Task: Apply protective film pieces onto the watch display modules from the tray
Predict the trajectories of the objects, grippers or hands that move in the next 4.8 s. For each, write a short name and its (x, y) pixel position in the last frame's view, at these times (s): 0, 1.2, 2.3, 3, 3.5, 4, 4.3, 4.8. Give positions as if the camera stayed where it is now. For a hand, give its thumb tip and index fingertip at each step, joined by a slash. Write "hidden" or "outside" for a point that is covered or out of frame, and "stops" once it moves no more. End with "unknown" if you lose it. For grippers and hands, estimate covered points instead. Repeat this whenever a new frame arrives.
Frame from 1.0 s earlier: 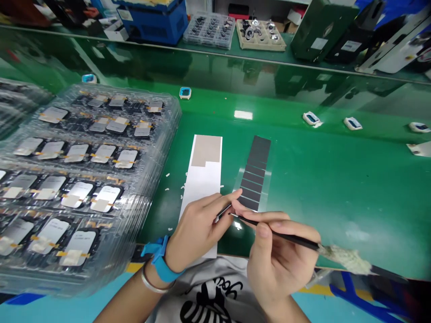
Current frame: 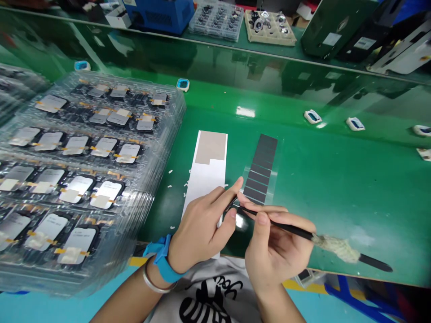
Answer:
black tweezers with taped handle: (304, 234) (304, 238) (284, 230) (287, 231) (293, 233) (313, 214) stops
watch display module: (230, 205) (231, 203) (53, 100) hidden hidden (77, 111) stops
watch display module: (100, 116) (100, 116) (100, 116) (88, 108) (48, 100) (253, 242) (253, 240) (252, 236)
left hand: (235, 208)/(245, 179) (233, 208)/(245, 178) (60, 92)/(71, 98) (101, 121)/(109, 115) (74, 108)/(65, 108) (249, 259)/(251, 259) (249, 240)/(259, 234) (248, 239)/(259, 234)
right hand: (260, 213)/(273, 219) (256, 214)/(270, 220) (246, 215)/(259, 223) (246, 216)/(262, 223) (249, 217)/(264, 222) (279, 208)/(285, 210) stops

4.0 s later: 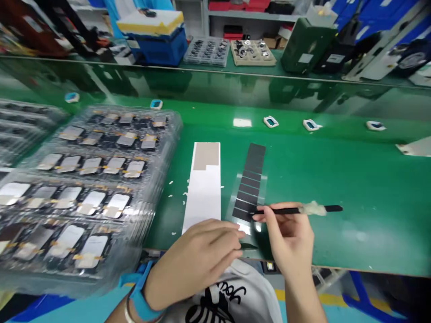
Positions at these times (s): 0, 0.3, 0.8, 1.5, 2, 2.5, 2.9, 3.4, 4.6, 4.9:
black tweezers with taped handle: (295, 211) (296, 214) (297, 214) (293, 210) (289, 219) (284, 223) (283, 223) (281, 223) (282, 228) (284, 226)
watch display module: (244, 240) (246, 239) (244, 236) (237, 212) (224, 208) stops
left hand: (241, 256)/(244, 255) (243, 240)/(251, 234) (242, 239)/(252, 234) (229, 214)/(227, 223) (227, 212)/(237, 200) (226, 209)/(235, 186) stops
right hand: (267, 208)/(273, 209) (268, 211)/(273, 212) (269, 211)/(274, 212) (275, 206)/(279, 210) (254, 209)/(263, 213) (246, 211)/(256, 213) (246, 210)/(254, 211) (245, 210)/(253, 213) (242, 213)/(251, 215) (247, 212)/(256, 215)

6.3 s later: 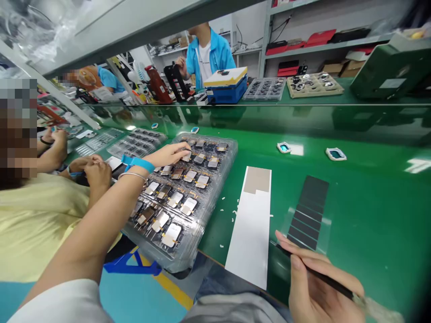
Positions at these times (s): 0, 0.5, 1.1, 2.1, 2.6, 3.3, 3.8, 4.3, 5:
black tweezers with taped handle: (343, 290) (351, 294) (385, 282) (382, 285) (393, 298) (378, 295) (379, 303) (377, 303) (374, 306)
watch display module: (200, 158) (197, 157) (292, 284) (307, 282) (289, 254) (287, 241) stops
left hand: (191, 154)/(190, 154) (204, 154)/(194, 154) (282, 280)/(292, 287) (302, 279)/(308, 286) (291, 257)/(294, 261) (289, 249)/(304, 229) (285, 246)/(301, 228) (286, 247)/(301, 226) (287, 248)/(301, 226)
right hand: (290, 255)/(304, 265) (292, 255)/(308, 266) (332, 260)/(341, 266) (335, 265)/(345, 272) (345, 272)/(359, 279) (320, 259)/(334, 267) (316, 263)/(335, 269) (312, 264)/(333, 270) (308, 263)/(327, 271)

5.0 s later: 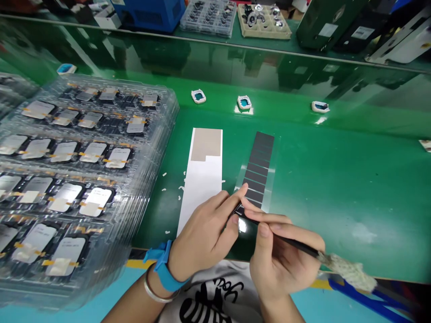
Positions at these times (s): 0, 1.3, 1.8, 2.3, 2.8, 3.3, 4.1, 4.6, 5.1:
black tweezers with taped handle: (312, 252) (304, 246) (304, 250) (320, 258) (318, 218) (308, 222) (324, 226) (331, 235) (322, 249)
watch display module: (237, 207) (90, 238) (110, 118) (111, 119) stops
watch display module: (136, 125) (136, 125) (136, 125) (130, 125) (241, 314) (247, 219) (245, 213) (240, 212) (232, 213)
left hand: (238, 213)/(251, 185) (57, 235)/(95, 217) (115, 111)/(121, 103) (136, 126)/(138, 115) (216, 297)/(233, 297) (243, 218)/(249, 220) (240, 213)/(245, 212) (240, 218)/(240, 215) (240, 215)/(253, 192)
right hand: (257, 224)/(274, 232) (270, 223)/(292, 233) (261, 228)/(279, 240) (262, 228)/(290, 241) (281, 211)/(288, 211) (274, 218)/(280, 219) (295, 214)/(300, 219) (289, 220)/(298, 226) (272, 222)/(284, 234)

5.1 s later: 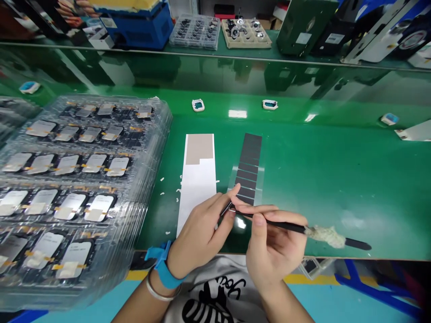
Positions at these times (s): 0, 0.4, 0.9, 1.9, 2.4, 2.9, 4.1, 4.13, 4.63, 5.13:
black tweezers with taped handle: (298, 228) (292, 227) (292, 227) (291, 233) (294, 232) (292, 232) (300, 233) (300, 233) (292, 243) (299, 237)
left hand: (233, 210)/(244, 189) (231, 210)/(241, 186) (231, 210)/(241, 185) (229, 212)/(240, 185) (230, 209)/(240, 181) (230, 208)/(241, 182) (231, 211)/(243, 183) (231, 211)/(243, 183) (229, 210)/(241, 180) (220, 224)/(230, 203)
right hand: (258, 211)/(267, 219) (254, 211)/(263, 217) (256, 211)/(265, 218) (248, 216)/(260, 220) (252, 215)/(265, 220) (249, 215)/(263, 221) (259, 217)/(275, 222) (259, 216)/(275, 222) (244, 222)/(261, 227) (273, 218)/(291, 226)

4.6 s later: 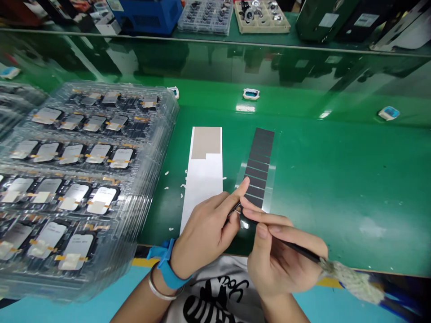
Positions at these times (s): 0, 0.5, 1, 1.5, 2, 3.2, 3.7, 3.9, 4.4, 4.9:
black tweezers with taped handle: (314, 257) (322, 251) (314, 243) (310, 241) (307, 240) (315, 216) (312, 215) (320, 217) (331, 247) (315, 254)
watch display module: (235, 207) (228, 213) (92, 109) hidden hidden (138, 125) stops
watch display module: (92, 98) (92, 98) (91, 97) (90, 97) (90, 97) (256, 236) (256, 234) (257, 233) (234, 216) (220, 210)
left hand: (236, 210)/(252, 179) (228, 226)/(239, 204) (101, 93)/(107, 97) (92, 87)/(84, 80) (93, 81)/(89, 79) (252, 235)/(254, 240) (254, 236)/(254, 239) (251, 234)/(255, 237) (234, 216)/(244, 217) (227, 208)/(245, 185)
right hand: (254, 226)/(277, 235) (289, 225)/(313, 236) (274, 222)/(293, 235) unknown

